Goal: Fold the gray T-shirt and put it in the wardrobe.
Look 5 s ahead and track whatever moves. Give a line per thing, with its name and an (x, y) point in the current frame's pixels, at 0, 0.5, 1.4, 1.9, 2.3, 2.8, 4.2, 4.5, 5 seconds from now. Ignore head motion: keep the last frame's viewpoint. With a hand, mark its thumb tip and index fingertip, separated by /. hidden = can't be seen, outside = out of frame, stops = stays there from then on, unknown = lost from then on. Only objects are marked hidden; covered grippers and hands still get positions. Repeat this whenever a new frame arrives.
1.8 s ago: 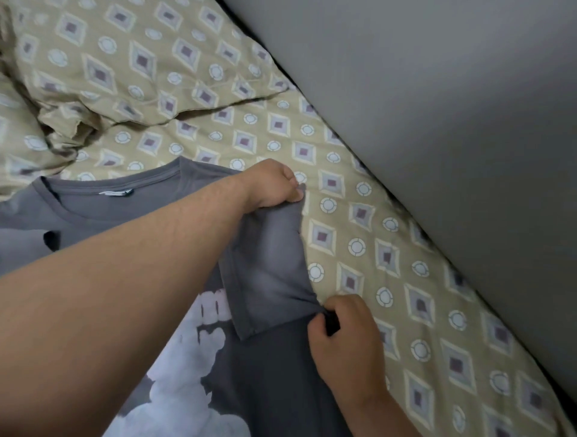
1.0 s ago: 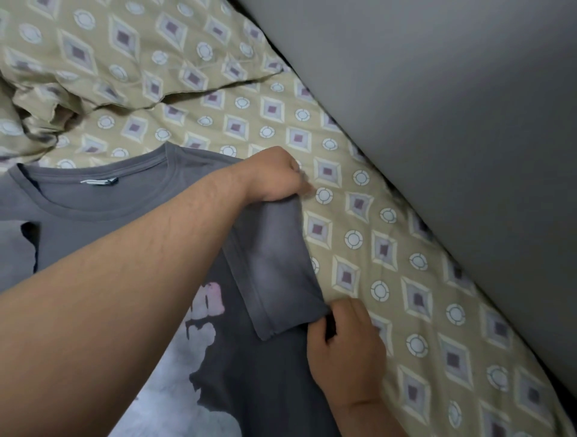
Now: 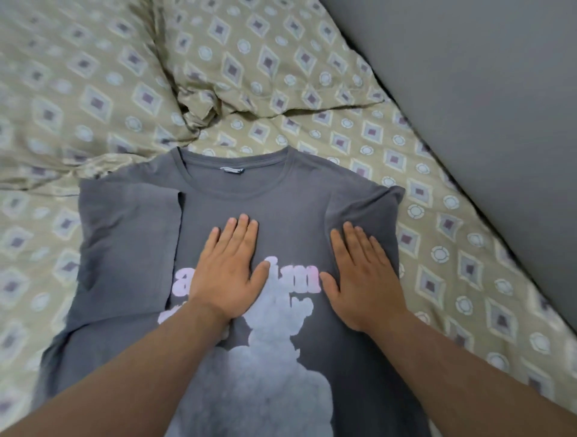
gray T-shirt: (248, 347) (230, 403) (213, 370) (222, 283) (235, 249) (233, 250) (201, 392) (216, 373) (213, 380)
left hand: (265, 258)/(250, 220) outside/(187, 374) outside (56, 225)/(67, 210) (77, 152)/(97, 146) (90, 317)/(88, 320) (17, 314)/(33, 310) (44, 424)/(28, 431) (30, 433)/(23, 432)
right hand: (325, 270)/(338, 231) outside/(362, 403) outside (389, 216)/(394, 207) (390, 149)/(386, 149) (382, 303)/(388, 307) (393, 308)/(392, 296) (404, 408)/(417, 400) outside/(398, 410)

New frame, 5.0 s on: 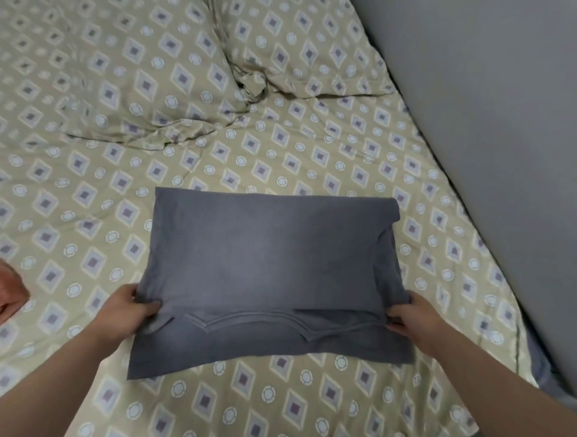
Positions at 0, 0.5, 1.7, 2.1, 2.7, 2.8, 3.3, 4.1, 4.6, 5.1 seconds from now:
gray T-shirt: (272, 278) (271, 275) (270, 266) (269, 269) (270, 269) (270, 266) (241, 257) (208, 269) (226, 313) (225, 351)
left hand: (159, 302)/(154, 302) (174, 209)/(177, 212) (156, 283)/(169, 282) (159, 299)/(161, 295) (401, 246)/(370, 238) (409, 250)/(369, 231) (277, 224)/(284, 218) (154, 272)/(142, 284) (163, 380)/(168, 386) (160, 425)/(170, 423)
right hand: (387, 312)/(385, 299) (371, 212)/(367, 218) (383, 269)/(376, 262) (383, 291)/(379, 283) (385, 300)/(391, 304) (376, 301)/(380, 298) (254, 286)/(250, 258) (259, 303)/(277, 298) (274, 370)/(275, 363) (293, 391)/(303, 362)

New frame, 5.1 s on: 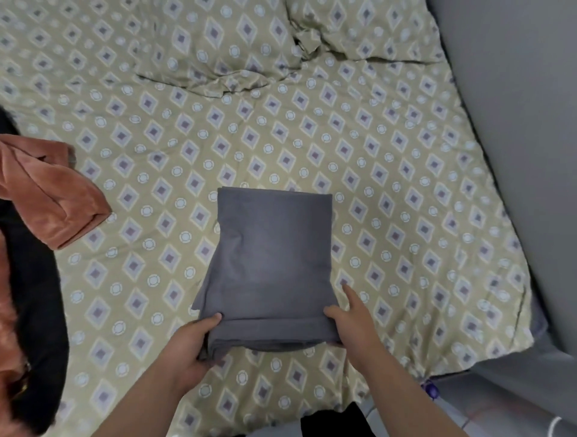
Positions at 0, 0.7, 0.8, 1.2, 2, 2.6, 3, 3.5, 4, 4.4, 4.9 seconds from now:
gray T-shirt: (272, 270) (278, 227) (278, 228) (273, 229) (334, 200) hidden hidden hidden hidden hidden hidden
left hand: (220, 316)/(226, 318) (242, 205)/(223, 180) (252, 219)/(232, 201) (245, 218)/(237, 222) (267, 178)/(260, 167) unknown
right hand: (326, 306)/(335, 287) (323, 208)/(324, 220) (324, 207)/(324, 218) (307, 224)/(325, 226) (431, 193)/(445, 141) unknown

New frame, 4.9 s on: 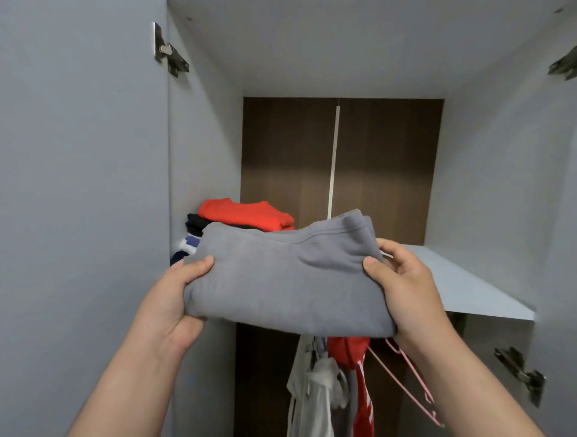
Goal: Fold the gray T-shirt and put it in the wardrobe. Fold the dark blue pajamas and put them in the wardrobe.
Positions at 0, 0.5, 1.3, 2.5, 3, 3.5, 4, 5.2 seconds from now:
gray T-shirt: (288, 278) (293, 201) (255, 205) (247, 220) (257, 213) (249, 208) (249, 208) hidden
left hand: (216, 264)/(224, 250) (237, 182)/(245, 181) (222, 181)/(215, 179) (258, 204)/(254, 217) (254, 192)/(254, 199) (307, 221)/(312, 212) (336, 256)/(337, 240) unknown
right hand: (363, 258)/(362, 243) (338, 193)/(338, 183) (286, 212)/(286, 204) (260, 209)/(264, 211) (296, 223)/(297, 219) (348, 232)/(345, 214) (396, 258)/(397, 239) unknown

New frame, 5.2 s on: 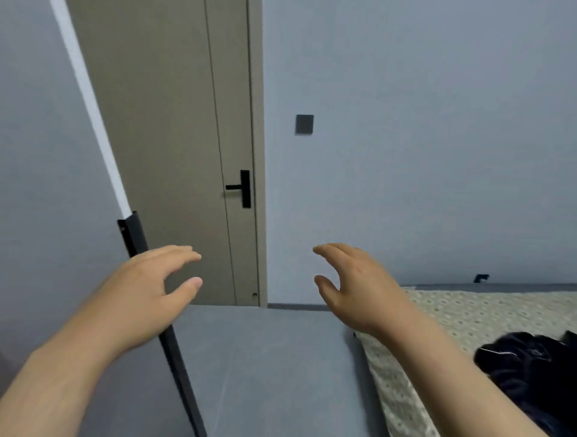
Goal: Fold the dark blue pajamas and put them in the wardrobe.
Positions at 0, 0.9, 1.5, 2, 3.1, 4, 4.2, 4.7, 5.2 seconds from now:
dark blue fleece pajama top: (536, 378) (536, 378) (536, 378) (539, 388) (564, 420) outside outside outside outside
left hand: (195, 279)/(202, 254) outside (533, 342)/(534, 344) (499, 396)/(502, 396) (544, 431)/(529, 424) outside outside outside outside
right hand: (319, 274)/(315, 245) outside outside (531, 404)/(552, 435) outside outside outside outside outside

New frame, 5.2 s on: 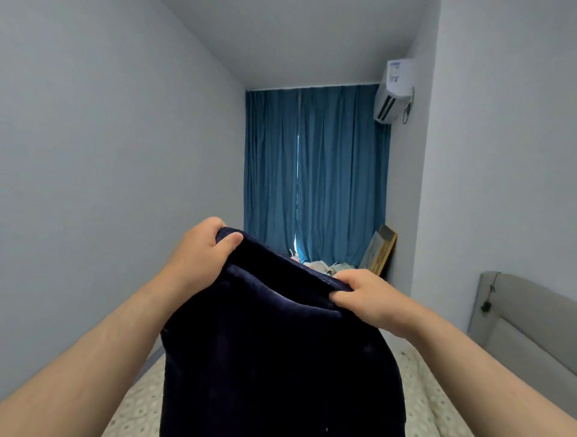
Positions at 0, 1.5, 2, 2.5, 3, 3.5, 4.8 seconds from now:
dark blue fleece pajama top: (279, 360) (207, 383) (199, 390) (225, 382) (247, 379) (269, 370) outside
left hand: (236, 230)/(227, 242) (190, 312)/(205, 303) (200, 289)/(208, 284) (183, 340)/(191, 337) (207, 293)/(205, 301) (229, 260)/(227, 269) (306, 429)/outside
right hand: (329, 297)/(334, 302) (231, 313)/(204, 338) (237, 329)/(245, 298) (297, 292)/(281, 285) (327, 280)/(337, 294) (394, 289)/(405, 300) outside

